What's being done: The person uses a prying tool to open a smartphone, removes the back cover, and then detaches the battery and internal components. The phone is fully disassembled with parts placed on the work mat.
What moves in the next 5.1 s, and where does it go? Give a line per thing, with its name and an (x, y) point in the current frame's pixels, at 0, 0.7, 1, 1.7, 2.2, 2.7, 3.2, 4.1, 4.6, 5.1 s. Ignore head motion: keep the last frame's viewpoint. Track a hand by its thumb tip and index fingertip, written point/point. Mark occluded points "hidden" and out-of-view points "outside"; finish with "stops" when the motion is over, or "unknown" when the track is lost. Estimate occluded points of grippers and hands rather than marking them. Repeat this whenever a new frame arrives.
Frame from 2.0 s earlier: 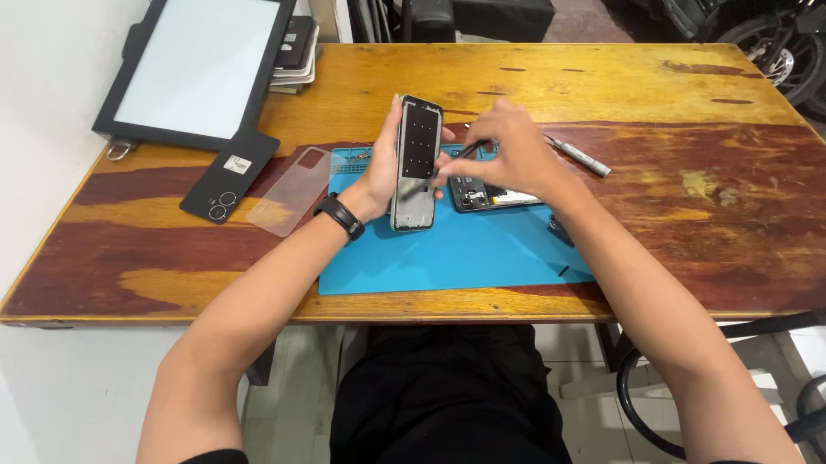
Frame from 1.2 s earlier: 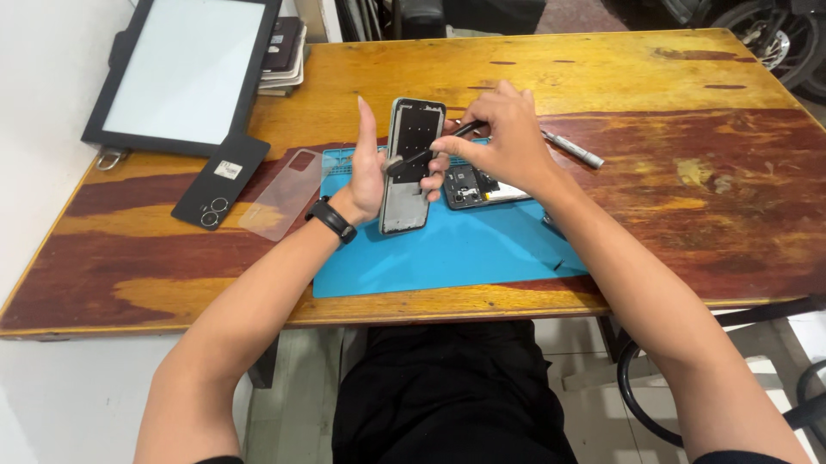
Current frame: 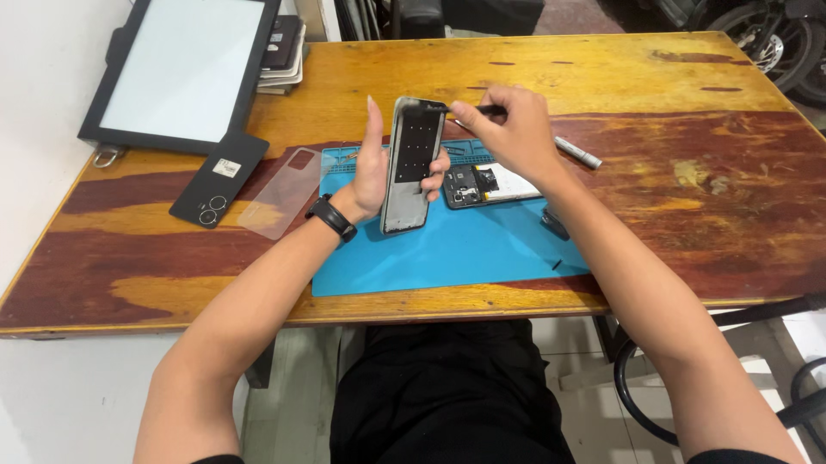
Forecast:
black cleaning brush: (454, 110) (460, 109) (467, 110) (465, 108) (463, 112) (466, 111) (462, 111) (470, 122) (471, 155) (463, 176)
left hand: (360, 102)/(449, 137) (376, 102)/(440, 138) (378, 104)/(454, 134) (389, 105)/(460, 135) (387, 107)/(451, 132) (390, 106)/(453, 132) (377, 102)/(452, 133) (380, 105)/(451, 129) (382, 102)/(452, 118) (381, 104)/(443, 112)
right hand: (454, 109)/(486, 124) (460, 108)/(488, 134) (464, 105)/(493, 133) (464, 106)/(489, 132) (463, 109)/(490, 136) (466, 107)/(493, 133) (462, 108)/(483, 134) (466, 120)/(499, 144) (471, 157)/(497, 162) (470, 184)/(491, 173)

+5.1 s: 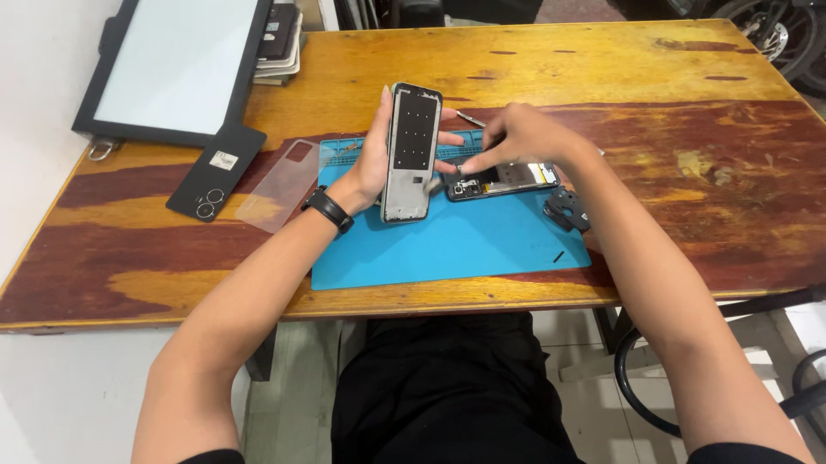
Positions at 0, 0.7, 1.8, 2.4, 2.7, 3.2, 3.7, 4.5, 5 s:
pale green smartphone body: (412, 152) (415, 150) (413, 152) (412, 151) (415, 150) (412, 149) (413, 149) (449, 150) (440, 162)
black cleaning brush: (466, 165) (464, 167) (428, 186) (435, 161) (444, 147) (455, 104) (461, 95) (479, 68) (484, 99)
left hand: (382, 91)/(446, 99) (392, 94)/(456, 119) (391, 92)/(451, 119) (375, 96)/(444, 118) (379, 90)/(455, 120) (374, 89)/(451, 124) (377, 94)/(449, 120) (450, 135)/(440, 131) (435, 155)/(451, 131)
right hand: (473, 173)/(494, 162) (464, 174)/(485, 155) (428, 197)/(443, 171) (431, 174)/(461, 148) (438, 155)/(469, 138) (449, 106)/(484, 120) (459, 93)/(492, 121) (488, 62)/(515, 104) (483, 94)/(520, 117)

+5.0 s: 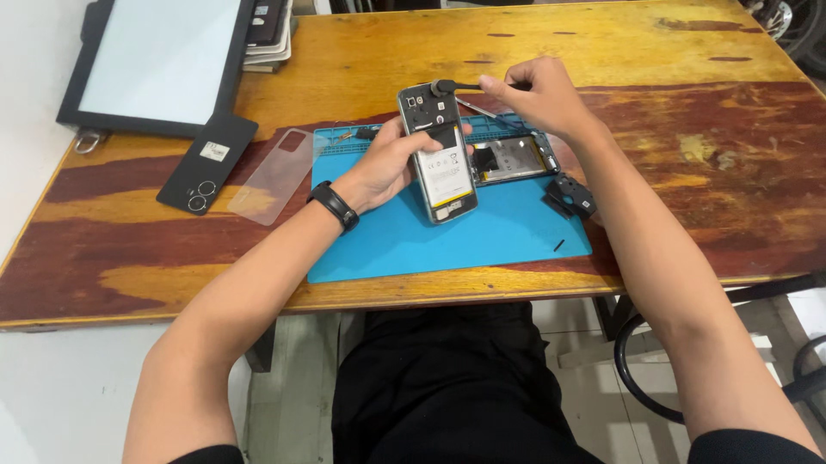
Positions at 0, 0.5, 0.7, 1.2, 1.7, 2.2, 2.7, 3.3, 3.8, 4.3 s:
pale green smartphone body: (438, 152) (419, 164) (421, 164) (418, 165) (418, 159) (405, 147) (414, 137) (423, 142) (413, 139) (414, 141)
black cleaning brush: (483, 86) (458, 108) (457, 99) (474, 110) (501, 111) (441, 133) (481, 126) stops
left hand: (433, 145)/(449, 120) (361, 81)/(448, 120) (368, 81)/(456, 116) (368, 80)/(441, 124) (363, 70)/(421, 110) (381, 59)/(384, 95) (360, 59)/(411, 60) (387, 87)/(433, 67) (368, 77)/(414, 66) (368, 79)/(412, 67)
right hand: (481, 81)/(520, 105) (455, 109)/(494, 127) (457, 104)/(504, 122) (478, 112)/(527, 122) (506, 108)/(541, 112) (454, 117)/(454, 110) (418, 141)/(420, 79) (429, 156)/(421, 84) (426, 182)/(406, 80) (423, 176)/(404, 80)

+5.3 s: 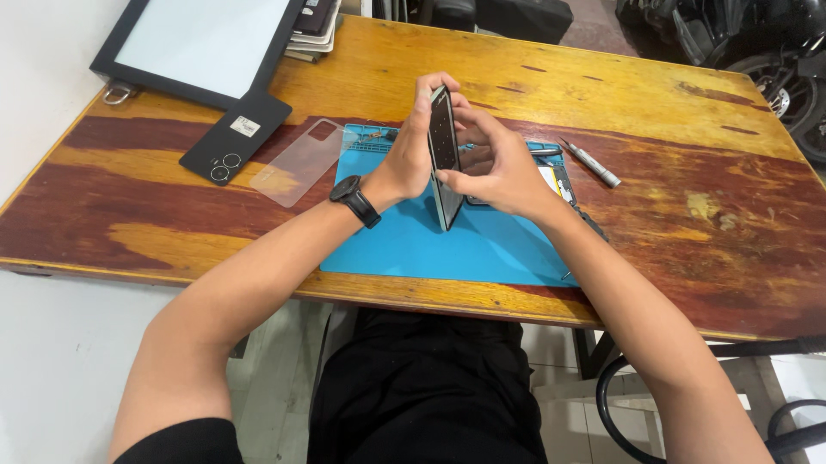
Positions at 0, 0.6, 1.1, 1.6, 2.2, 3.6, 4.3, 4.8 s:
thin metal prying knife: (507, 134) (507, 134) (507, 134) (507, 134) (505, 143) (485, 143) stops
left hand: (421, 97)/(458, 90) (409, 87)/(434, 97) (404, 83)/(433, 99) (407, 84)/(433, 100) (413, 83)/(434, 100) (430, 90)/(448, 99) stops
right hand: (443, 180)/(450, 104) (549, 190)/(569, 176) (556, 223)/(574, 196) (557, 126)/(567, 124) (510, 146)/(509, 140) (472, 133)/(474, 129) stops

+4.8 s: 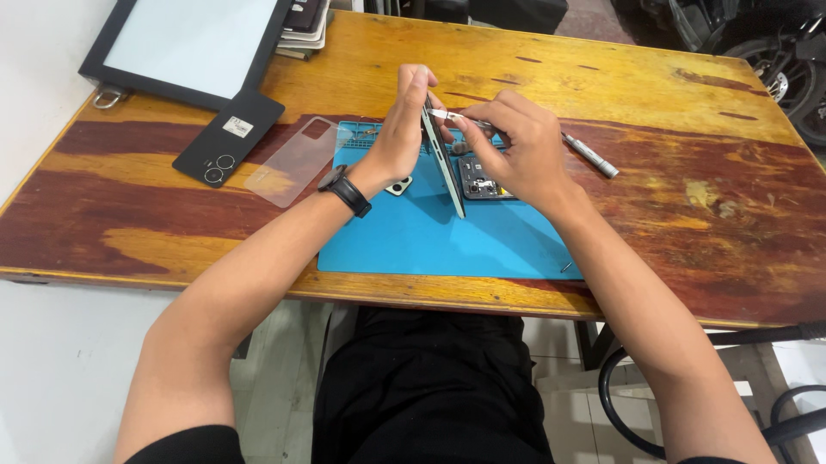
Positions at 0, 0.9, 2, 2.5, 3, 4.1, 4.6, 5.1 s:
pale green smartphone body: (444, 156) (438, 156) (426, 148) (416, 142) (410, 137) (429, 131) (415, 132) (409, 132)
thin metal prying knife: (466, 121) (464, 135) (426, 123) (422, 133) (425, 140) (448, 157) (427, 166) hidden
left hand: (414, 77)/(434, 84) (403, 70)/(419, 85) (385, 71)/(410, 86) (374, 62)/(401, 89) (366, 60)/(395, 97) (445, 112)/(412, 75) (424, 92)/(411, 78) (420, 91)/(412, 86)
right hand: (461, 120)/(464, 114) (453, 136)/(454, 131) (445, 227)/(430, 104) (432, 226)/(431, 120) (428, 214)/(432, 133) (425, 221)/(458, 183) (411, 209)/(452, 175) (402, 202)/(451, 185)

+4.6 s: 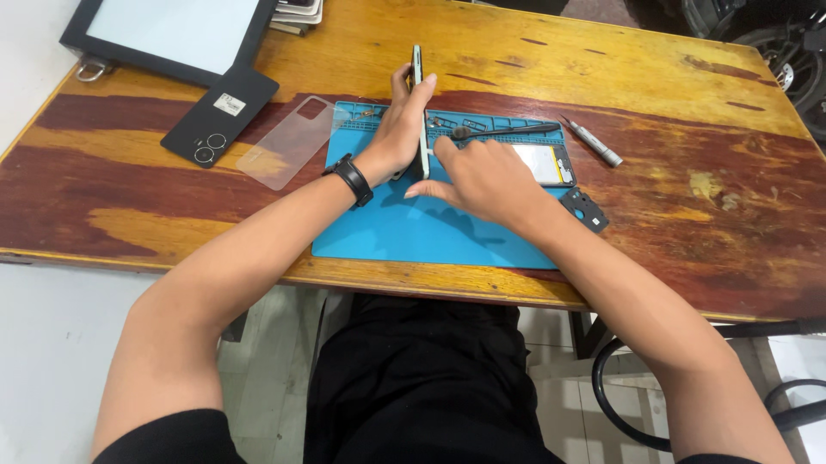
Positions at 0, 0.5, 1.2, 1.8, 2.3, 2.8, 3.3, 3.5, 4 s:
pale green smartphone body: (419, 116) (413, 116) (428, 118) (429, 131) (421, 121) (417, 115) (416, 110) (411, 100) (414, 97)
thin metal prying knife: (431, 152) hidden hidden hidden hidden (509, 221) hidden hidden hidden
left hand: (430, 74)/(417, 60) (426, 73)/(417, 68) (448, 88)/(433, 63) (456, 101)/(437, 70) (444, 89)/(417, 53) (438, 81)/(407, 41) (429, 76)/(402, 57) (417, 63)/(395, 51) (411, 61)/(405, 51)
right hand: (413, 197)/(456, 162) (404, 189)/(455, 172) (405, 188)/(440, 205) (395, 204)/(445, 221) (396, 198)/(439, 210) (398, 197)/(442, 190) (396, 190)/(436, 192) (399, 180)/(433, 181) (425, 188)/(464, 120)

